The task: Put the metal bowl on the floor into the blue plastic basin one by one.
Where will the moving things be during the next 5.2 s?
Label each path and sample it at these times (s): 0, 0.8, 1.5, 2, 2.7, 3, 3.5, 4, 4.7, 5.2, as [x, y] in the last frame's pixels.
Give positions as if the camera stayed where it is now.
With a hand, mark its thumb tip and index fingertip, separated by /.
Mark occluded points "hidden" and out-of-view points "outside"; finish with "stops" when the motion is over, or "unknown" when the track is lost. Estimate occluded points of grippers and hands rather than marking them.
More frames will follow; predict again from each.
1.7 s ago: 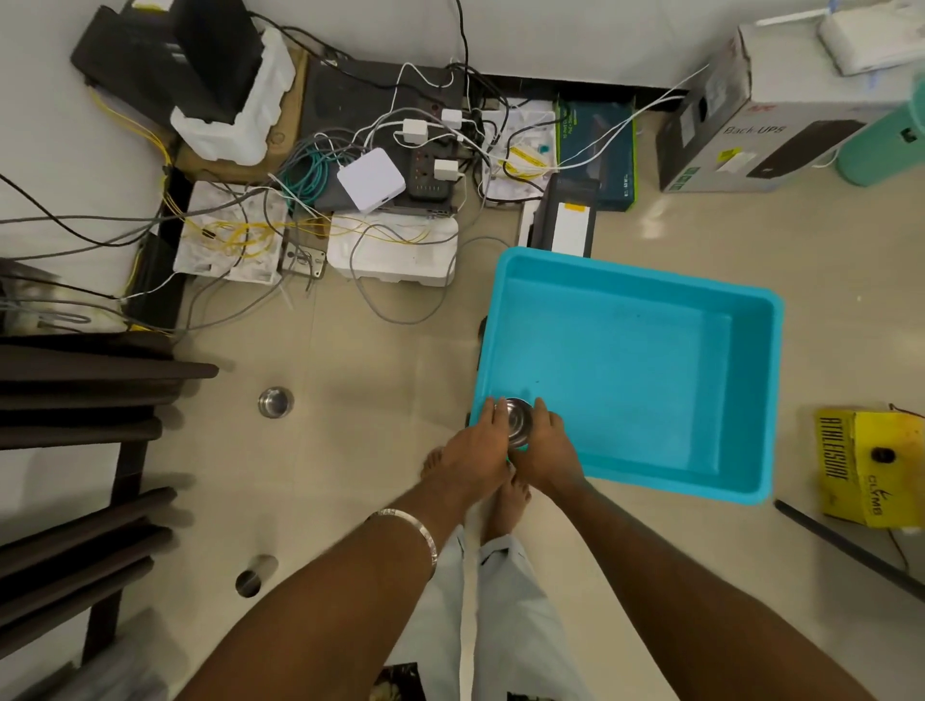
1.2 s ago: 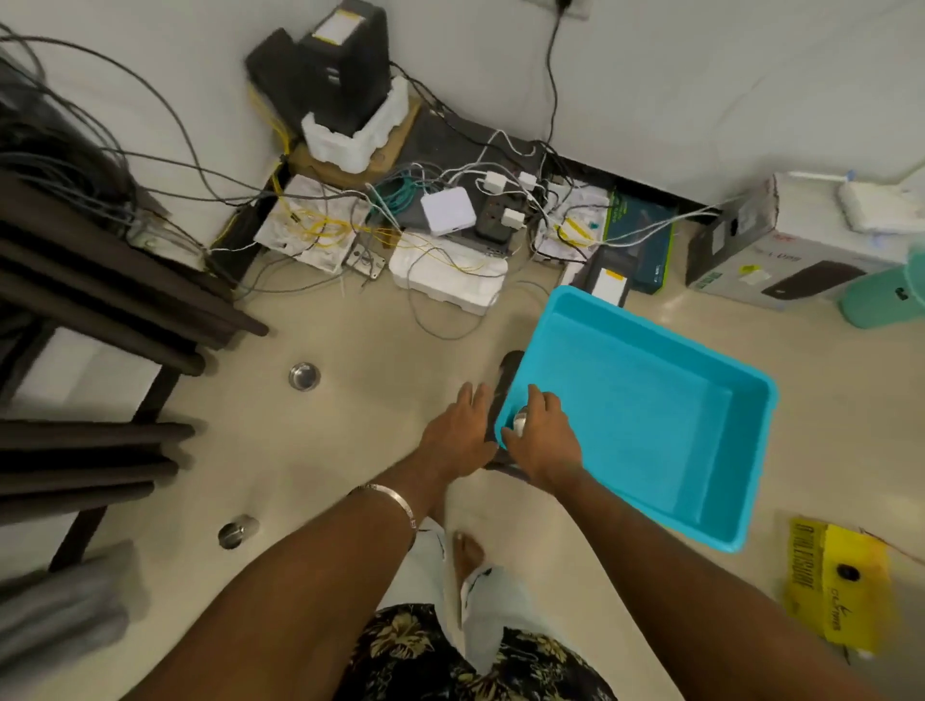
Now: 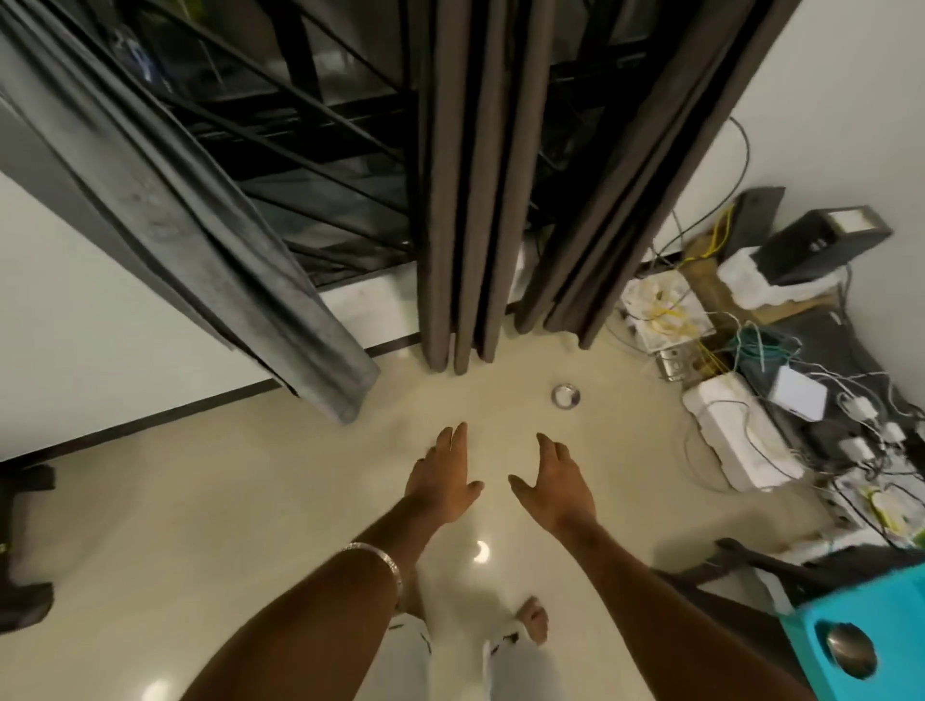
narrow steel cup-like bowl: [441, 443] [441, 443] [439, 446] [443, 432] [485, 426] [535, 449] [728, 564] outside outside [913, 610]
left hand: [482, 479]/[461, 419] [429, 447]/[414, 419] [436, 456]/[432, 435] [441, 441]/[437, 421] [479, 442]/[481, 403] [524, 468]/[533, 423] [719, 607]/[741, 555] outside outside [905, 612]/[920, 603]
right hand: [510, 476]/[541, 434] [443, 451]/[458, 426] [440, 457]/[445, 435] [441, 442]/[447, 421] [479, 447]/[503, 411] [523, 475]/[552, 438] [717, 587]/[753, 561] outside outside [902, 620]/[920, 613]

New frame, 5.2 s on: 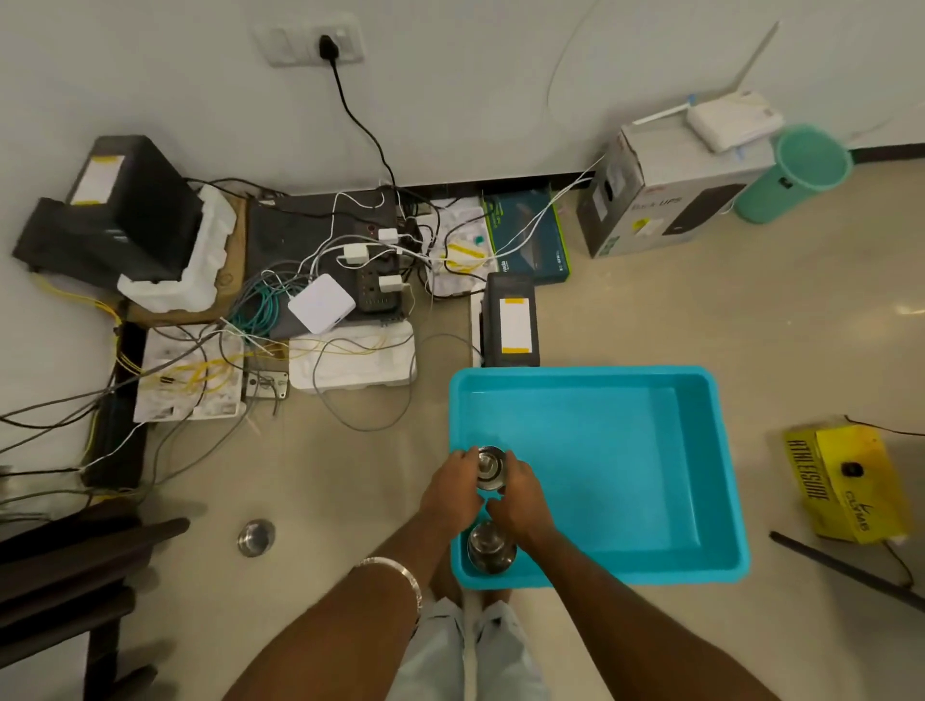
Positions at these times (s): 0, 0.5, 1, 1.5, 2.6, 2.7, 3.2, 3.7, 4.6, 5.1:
flat-bottomed steel bowl: [256, 538] [256, 538] [256, 538] [256, 538] [256, 538] [256, 538] [256, 538] [256, 538] [259, 540] [221, 559]
left hand: [483, 492]/[483, 459] [488, 481]/[483, 461] [491, 500]/[480, 460] [428, 549]/[400, 484] outside outside outside/[49, 695] [190, 607]/[161, 600] [261, 553]/[238, 548] [222, 575]/[197, 568]
right hand: [487, 504]/[492, 465] [484, 502]/[495, 461] [486, 505]/[502, 459] [445, 544]/[463, 474] outside outside outside/[80, 649] [193, 591]/[182, 553] [261, 548]/[240, 528] [219, 573]/[202, 541]

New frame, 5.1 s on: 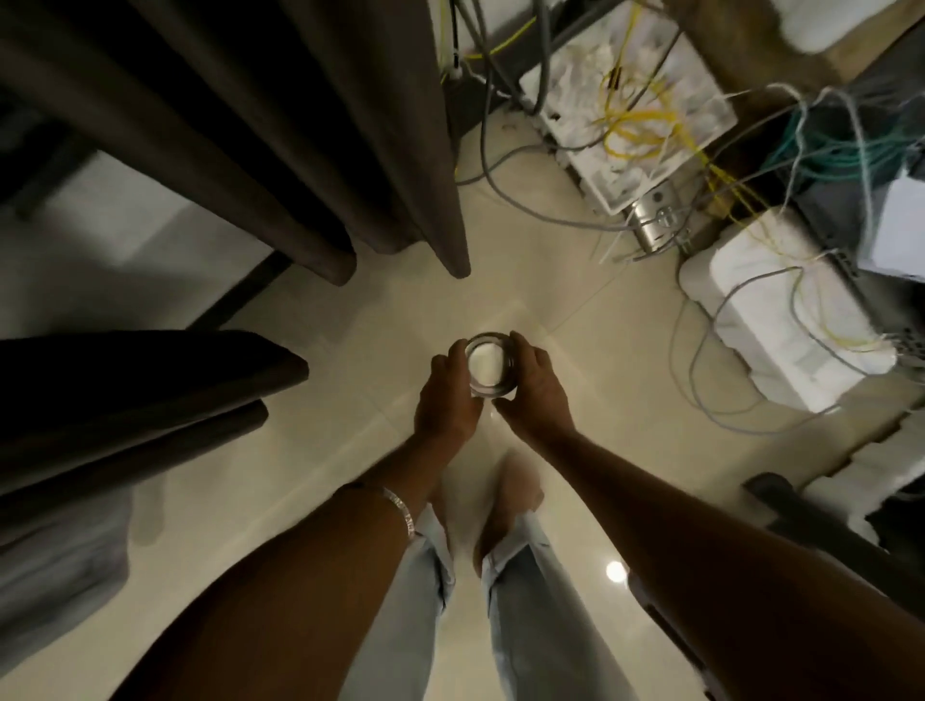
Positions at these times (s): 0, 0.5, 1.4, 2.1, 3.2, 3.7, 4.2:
flat-bottomed steel bowl: [488, 364] [605, 405] hidden hidden outside outside outside
left hand: [490, 395]/[469, 349] [591, 486]/[558, 360] unknown
right hand: [497, 396]/[515, 335] [598, 507]/[675, 360] unknown

